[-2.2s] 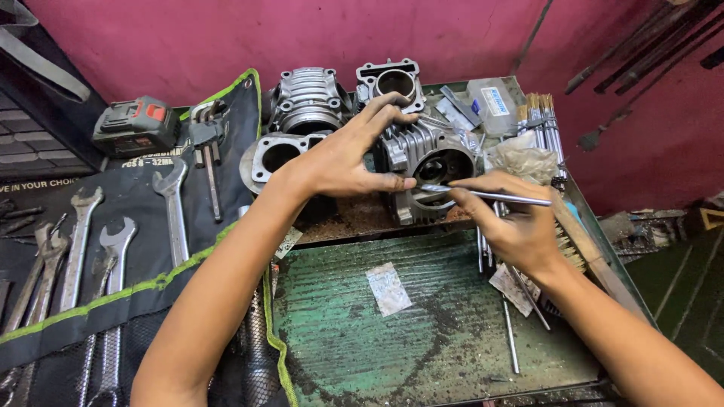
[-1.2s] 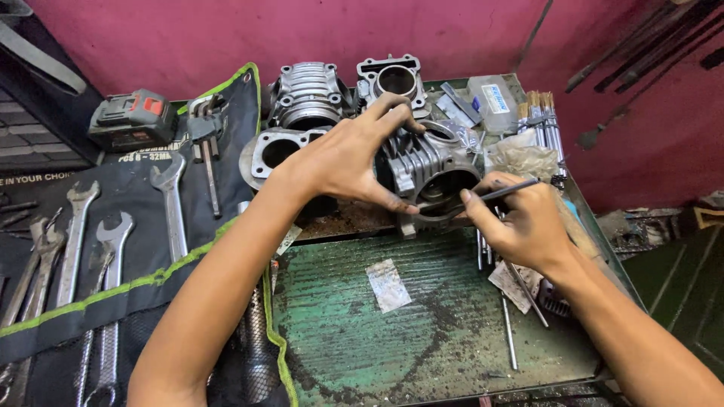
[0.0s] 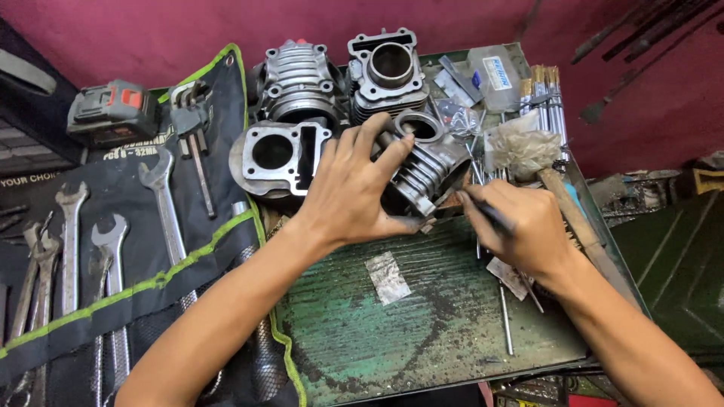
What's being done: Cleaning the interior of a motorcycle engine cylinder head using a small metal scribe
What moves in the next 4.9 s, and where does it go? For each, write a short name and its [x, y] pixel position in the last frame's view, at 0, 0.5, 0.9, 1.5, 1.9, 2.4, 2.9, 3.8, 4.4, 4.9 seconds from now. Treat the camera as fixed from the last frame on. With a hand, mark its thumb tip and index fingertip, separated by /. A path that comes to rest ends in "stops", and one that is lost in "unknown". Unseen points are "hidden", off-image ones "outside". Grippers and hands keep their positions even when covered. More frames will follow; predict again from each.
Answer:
finned aluminum cylinder head: [419, 167] [421, 165] [417, 181] [412, 195] [412, 191] [410, 190] [413, 192] [411, 192] [417, 191] [417, 191]
thin metal scribe: [484, 208] [501, 184] [491, 212] [485, 227] [483, 208] [482, 222] [481, 209] [482, 221] [480, 220] [476, 225]
left hand: [426, 230]/[409, 139] [444, 226]/[406, 143] [424, 252]/[419, 149] [422, 261]/[404, 174] [414, 270]/[402, 167] [415, 266]/[400, 164] [418, 268]/[404, 169] [422, 266]/[403, 167] [420, 270]/[409, 165] [419, 270]/[407, 166]
right hand: [469, 202]/[467, 192] [476, 183]/[474, 185] [471, 199]/[477, 198] [467, 210]/[472, 213] [455, 211]/[451, 210] [455, 222]/[456, 218] [454, 213]/[456, 223] [465, 209]/[470, 213] stops

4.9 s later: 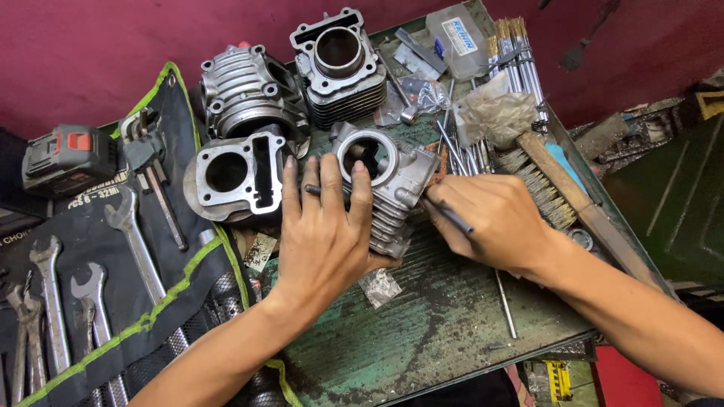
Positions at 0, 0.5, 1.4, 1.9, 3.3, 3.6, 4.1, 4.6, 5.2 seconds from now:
thin metal scribe: [447, 214] [443, 200] [434, 220] [443, 204] [444, 197] [439, 212] [446, 201] [437, 215] [427, 214]
right hand: [432, 202]/[435, 205] [428, 210]/[433, 202] [432, 215]/[434, 214] [433, 203]/[434, 201] [422, 210]/[430, 217] [430, 207]/[430, 203] [428, 201]/[435, 198] [437, 209]/[436, 209] [428, 217]/[427, 210]

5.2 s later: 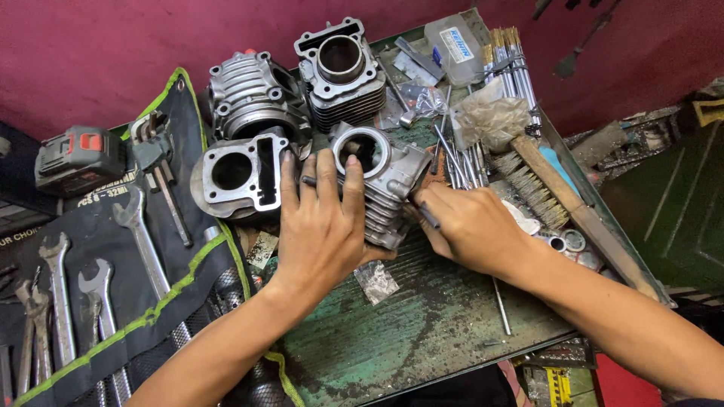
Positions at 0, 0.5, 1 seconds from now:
thin metal scribe: [423, 211] [438, 202] [436, 199]

